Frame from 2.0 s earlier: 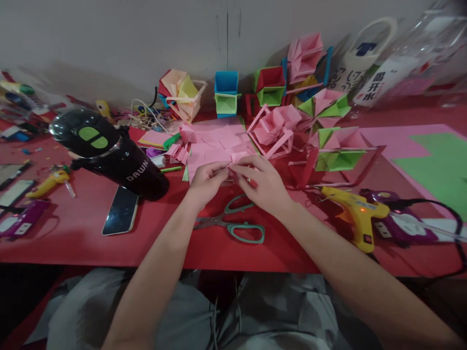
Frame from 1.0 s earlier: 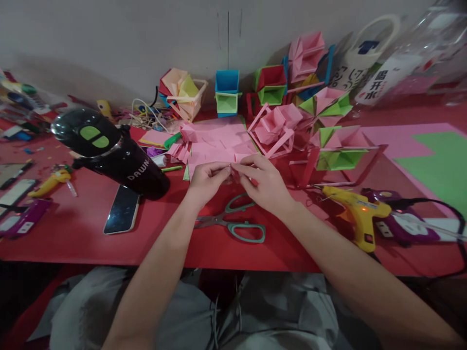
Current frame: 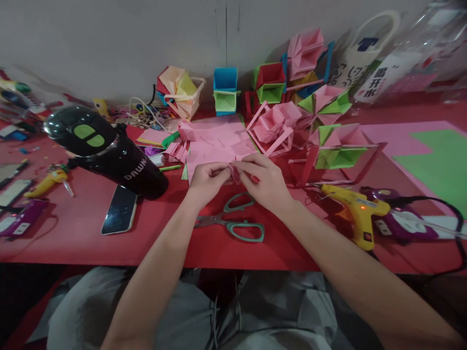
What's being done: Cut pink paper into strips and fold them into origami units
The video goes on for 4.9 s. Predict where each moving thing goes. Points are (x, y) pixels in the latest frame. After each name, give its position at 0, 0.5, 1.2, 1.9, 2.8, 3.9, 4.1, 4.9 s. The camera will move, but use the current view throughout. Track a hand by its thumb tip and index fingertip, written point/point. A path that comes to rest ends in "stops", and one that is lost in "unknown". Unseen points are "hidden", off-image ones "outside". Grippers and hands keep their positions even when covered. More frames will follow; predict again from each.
left hand: (234, 170)/(236, 167) (232, 171)/(236, 168) (233, 175)/(237, 167) (231, 175)/(237, 168) (235, 177)/(236, 167) (235, 171)/(235, 170) (232, 170)/(233, 169) (219, 158)/(220, 156)
right hand: (242, 171)/(229, 166) (242, 171)/(228, 168) (242, 170)/(233, 169) (241, 170)/(234, 169) (242, 172)/(234, 172) (242, 174)/(233, 173) (241, 175)/(231, 173) (250, 155)/(253, 141)

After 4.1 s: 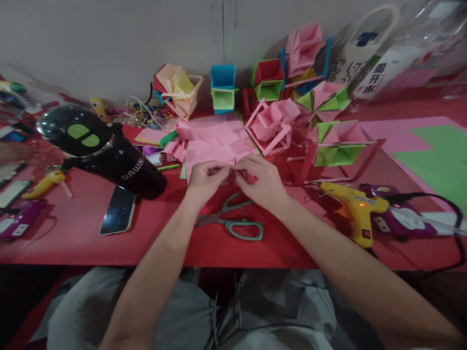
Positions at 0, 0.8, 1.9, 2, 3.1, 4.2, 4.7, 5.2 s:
pink folded origami paper: (235, 167) (234, 160) (234, 159) (235, 159) (238, 152) (227, 172) stops
left hand: (230, 168)/(232, 168) (217, 157)/(218, 155) (219, 159)/(221, 158) (221, 160)/(222, 161) (232, 169)/(231, 170) (224, 159)/(224, 154) (225, 161)/(225, 155) (226, 162)/(224, 157)
right hand: (239, 173)/(229, 172) (247, 153)/(250, 139) (234, 165)/(237, 166) (237, 161)/(241, 164) (242, 159)/(244, 166) (234, 174)/(239, 184) (236, 172)/(240, 180) (237, 169)/(246, 182)

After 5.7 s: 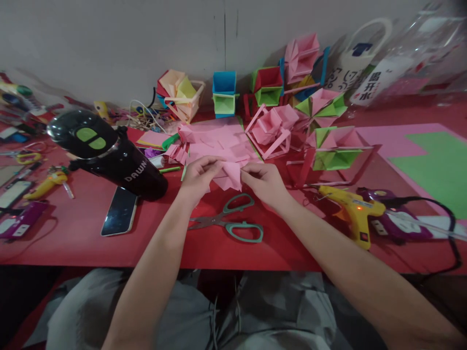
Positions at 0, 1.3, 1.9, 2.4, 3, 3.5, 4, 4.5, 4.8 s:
pink folded origami paper: (230, 175) (235, 177) (230, 174) (224, 171) (226, 165) (228, 165) (228, 163) stops
left hand: (225, 163)/(225, 161) (230, 166)/(231, 168) (223, 163)/(222, 167) (218, 159)/(217, 163) (233, 171)/(226, 165) (236, 174)/(227, 168) (237, 179)/(217, 157) (237, 176)/(225, 163) (234, 178)/(224, 162)
right hand: (241, 174)/(243, 183) (246, 173)/(239, 177) (240, 169)/(240, 175) (237, 178)/(245, 185) (237, 179)/(243, 184) (235, 179)/(241, 184) (235, 177)/(241, 183) (232, 172)/(237, 179) (238, 172)/(238, 164)

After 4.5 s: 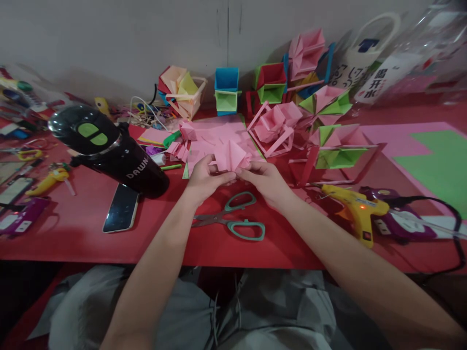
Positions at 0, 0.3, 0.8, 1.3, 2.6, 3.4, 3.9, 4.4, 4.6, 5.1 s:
pink folded origami paper: (229, 157) (229, 158) (227, 156) (231, 159) (238, 165) (235, 160) stops
left hand: (239, 174)/(227, 161) (236, 176)/(226, 160) (233, 173)/(222, 158) (238, 176)/(231, 161) (232, 179)/(225, 165) (222, 165)/(214, 158) (222, 164)/(215, 158) (221, 163)/(214, 156) (225, 160)/(220, 158) (229, 162)/(220, 158)
right hand: (234, 170)/(240, 177) (240, 170)/(240, 161) (242, 163)/(245, 166) (236, 169)/(240, 172) (242, 164)/(247, 167) (235, 169)/(243, 180) (234, 171)/(243, 182) (237, 171)/(241, 181) (237, 171)/(241, 180) (233, 174)/(239, 184)

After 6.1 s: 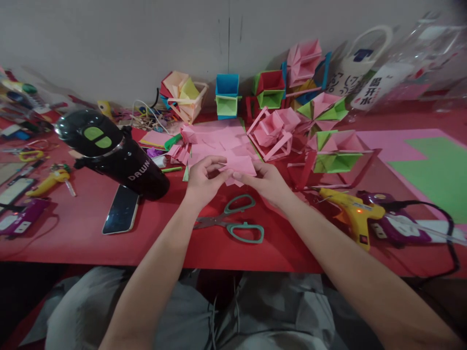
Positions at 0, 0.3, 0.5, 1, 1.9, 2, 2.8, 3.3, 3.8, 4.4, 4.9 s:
right hand: (234, 176)/(233, 174) (234, 177)/(237, 177) (236, 172)/(242, 179) (238, 172)/(246, 179) (248, 161)/(247, 164) (250, 158)/(247, 163) (234, 176)/(241, 180) (235, 173)/(248, 183) (238, 170)/(249, 182) (236, 174)/(251, 183) (238, 170)/(240, 173)

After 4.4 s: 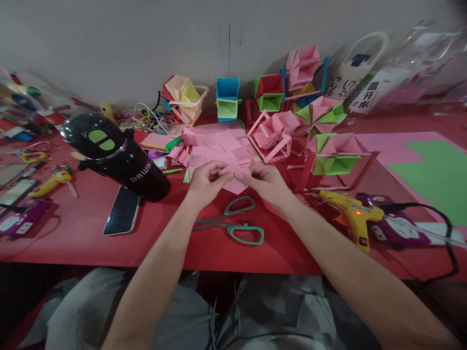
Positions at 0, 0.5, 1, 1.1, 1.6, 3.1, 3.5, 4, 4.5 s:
left hand: (234, 175)/(230, 168) (232, 176)/(227, 164) (232, 174)/(222, 168) (232, 175)/(222, 169) (235, 173)/(221, 178) (232, 178)/(234, 176) stops
right hand: (236, 176)/(251, 185) (238, 172)/(240, 175) (232, 180)/(239, 184) (233, 178)/(240, 183) (234, 177)/(239, 183) (241, 176)/(239, 178) (246, 179)/(236, 180) (238, 175)/(237, 176) (235, 177)/(241, 173)

